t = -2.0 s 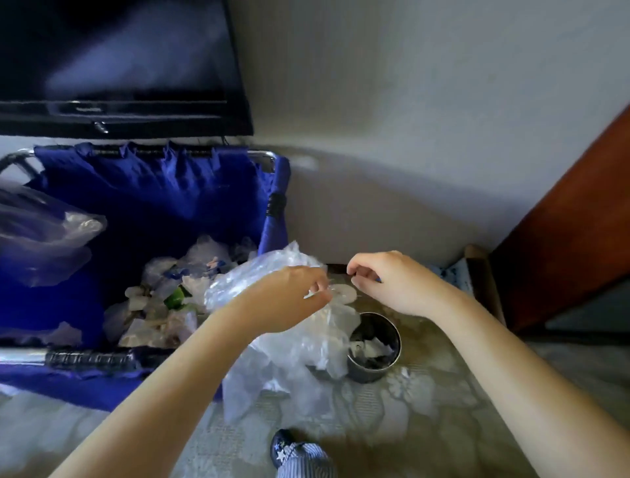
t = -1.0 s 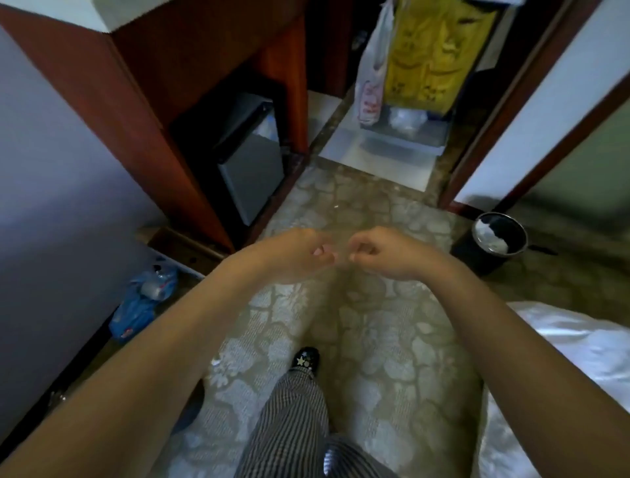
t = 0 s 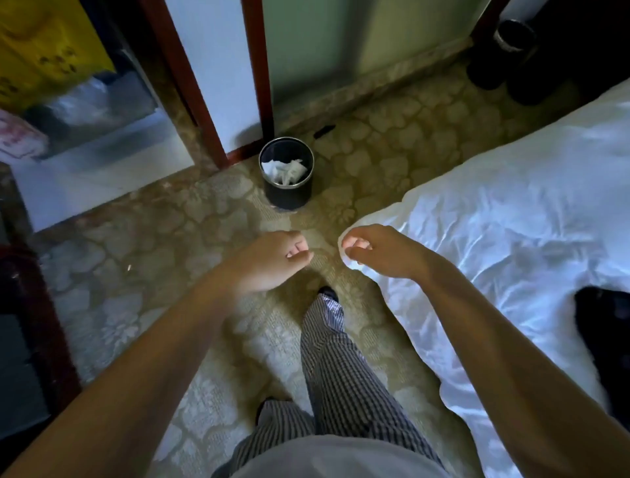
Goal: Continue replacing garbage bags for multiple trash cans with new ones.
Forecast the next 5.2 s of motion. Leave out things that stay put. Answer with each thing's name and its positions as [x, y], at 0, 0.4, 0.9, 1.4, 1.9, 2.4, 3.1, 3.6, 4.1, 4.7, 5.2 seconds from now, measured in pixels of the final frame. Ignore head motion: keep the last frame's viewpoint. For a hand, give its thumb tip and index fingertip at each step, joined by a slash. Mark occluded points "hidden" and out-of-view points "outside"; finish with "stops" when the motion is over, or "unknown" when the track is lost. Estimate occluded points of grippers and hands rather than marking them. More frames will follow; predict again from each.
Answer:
black trash can sleeve with silver rim: [286, 174] [286, 174] [286, 174] [286, 174] [286, 174] [286, 174] [286, 174] [285, 170] [285, 167] [294, 135] [337, 91]
left hand: [312, 249]/[309, 253] [337, 160]/[334, 171] [300, 88]/[295, 98] [286, 87]/[289, 98] [310, 133]/[313, 140] [334, 155]/[338, 163] [300, 163]/[306, 166] [283, 175]/[280, 187] [278, 180]/[282, 190] [288, 150]/[295, 160] [325, 103]/[323, 107]
right hand: [346, 247]/[342, 247] [371, 161]/[367, 166] [314, 85]/[311, 94] [297, 89]/[301, 84] [319, 131]/[323, 138] [338, 159]/[336, 162] [318, 149]/[324, 155] [306, 151]/[311, 157] [307, 150]/[311, 153] [321, 119]/[329, 124] [365, 99]/[365, 107]

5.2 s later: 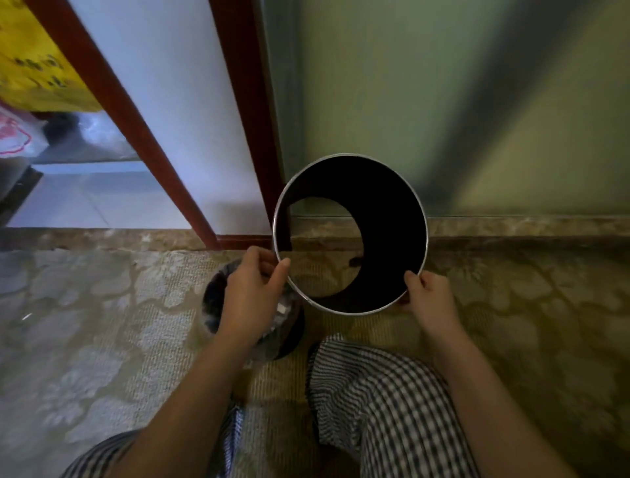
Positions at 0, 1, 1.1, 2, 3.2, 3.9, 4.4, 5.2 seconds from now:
black trash can sleeve with silver rim: [349, 235] [355, 261] [350, 264] [326, 261] stops
clear garbage bag with paper cups: [258, 313] [258, 313] [258, 313] [258, 313] [229, 298] [228, 304] [232, 300] [230, 295]
left hand: [285, 255]/[280, 260] [334, 289]/[329, 283] [329, 291]/[324, 288] [189, 354]/[194, 366] [155, 283]/[177, 298] [208, 256]/[225, 268] [233, 268]/[213, 288] [190, 267]/[195, 289]
right hand: [406, 273]/[398, 291] [378, 295]/[379, 295] [374, 296]/[374, 299] [306, 312]/[306, 326] [283, 256]/[274, 270] [209, 288]/[208, 294] [254, 254]/[247, 260] [292, 245]/[290, 225]

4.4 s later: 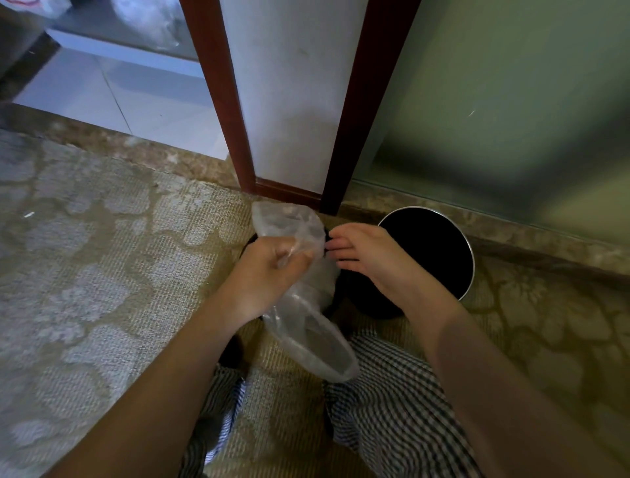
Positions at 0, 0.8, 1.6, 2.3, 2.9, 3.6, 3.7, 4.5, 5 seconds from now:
clear garbage bag with paper cups: [303, 291] [289, 274] [298, 271] [320, 268] [306, 258] [323, 281] [314, 272] [305, 267] [292, 310]
left hand: [312, 248]/[288, 274] [251, 229]/[251, 261] [295, 255]/[278, 274] [282, 239]/[274, 249] [231, 186]/[263, 203] [352, 262]/[350, 246] [314, 227]/[325, 235] [322, 213]/[330, 235] [295, 181]/[292, 195]
right hand: [335, 231]/[322, 236] [387, 232]/[386, 202] [334, 252]/[329, 198] [343, 221]/[336, 234] [377, 209]/[362, 220] [327, 195]/[317, 206] [326, 199]/[324, 192] [307, 237]/[322, 189] [285, 255]/[282, 267]

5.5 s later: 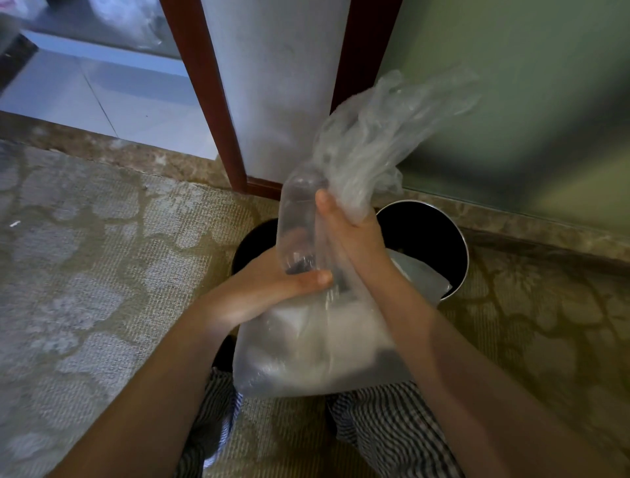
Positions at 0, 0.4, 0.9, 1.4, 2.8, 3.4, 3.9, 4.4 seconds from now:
clear garbage bag with paper cups: [330, 291] [327, 291] [306, 273] [308, 244] [327, 287] [307, 275] [304, 276] [350, 278]
left hand: [350, 274]/[357, 238] [341, 263]/[349, 259] [290, 221]/[302, 247] [293, 188]/[304, 225] [347, 229]/[348, 228] [308, 222]/[317, 232] [290, 207]/[297, 219] [227, 204]/[230, 219]
right hand: [313, 192]/[314, 199] [304, 190]/[302, 195] [298, 287]/[276, 260] [313, 220]/[301, 228] [302, 208]/[293, 214] [283, 271]/[279, 251] [289, 241]/[273, 238] [346, 227]/[347, 241]

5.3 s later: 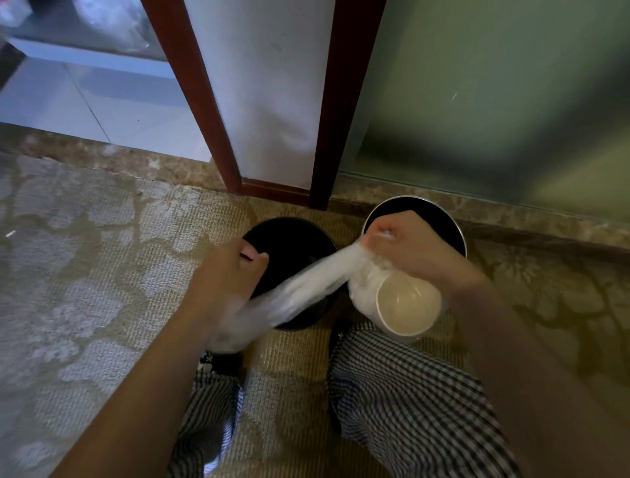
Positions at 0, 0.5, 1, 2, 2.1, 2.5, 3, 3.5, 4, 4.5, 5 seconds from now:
clear garbage bag with paper cups: [369, 286] [326, 297] [295, 294] [319, 230] [298, 252] [297, 265] [290, 325] [316, 304] [313, 286] [308, 278] [309, 290]
left hand: [263, 249]/[263, 260] [295, 272]/[295, 279] [278, 240]/[288, 247] [307, 276]/[273, 295] [299, 275]/[282, 293] [308, 285]/[302, 290] [285, 250]/[278, 256] [319, 259]/[328, 261] [302, 237]/[324, 242] [297, 230]/[302, 223] [304, 239]/[325, 241]
right hand: [362, 237]/[360, 251] [309, 256]/[303, 244] [309, 246]/[303, 268] [326, 243]/[333, 259] [315, 273]/[336, 287] [314, 298]/[324, 298] [299, 280]/[305, 290] [305, 250]/[284, 227] [311, 230]/[301, 233] [307, 227]/[304, 216] [301, 235]/[297, 236]

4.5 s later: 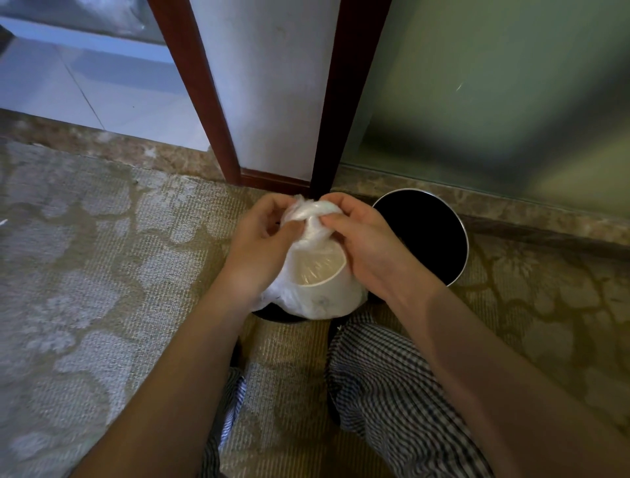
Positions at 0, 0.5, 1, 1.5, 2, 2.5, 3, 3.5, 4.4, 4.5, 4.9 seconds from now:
clear garbage bag with paper cups: [313, 271] [314, 284] [290, 223] [278, 222] [285, 229] [310, 234] [339, 307] [376, 306] outside hidden hidden
left hand: [302, 221]/[307, 214] [309, 231]/[331, 233] [298, 223]/[310, 259] [294, 230]/[316, 252] [295, 231]/[317, 249] [308, 243]/[318, 258] [311, 231]/[311, 257] [274, 227]/[277, 248] unknown
right hand: [312, 219]/[309, 208] [306, 227]/[302, 228] [317, 219]/[313, 215] [305, 232]/[297, 229] [293, 236]/[292, 253] [313, 218]/[318, 226] [302, 228]/[303, 238] [341, 245]/[343, 261] outside unknown

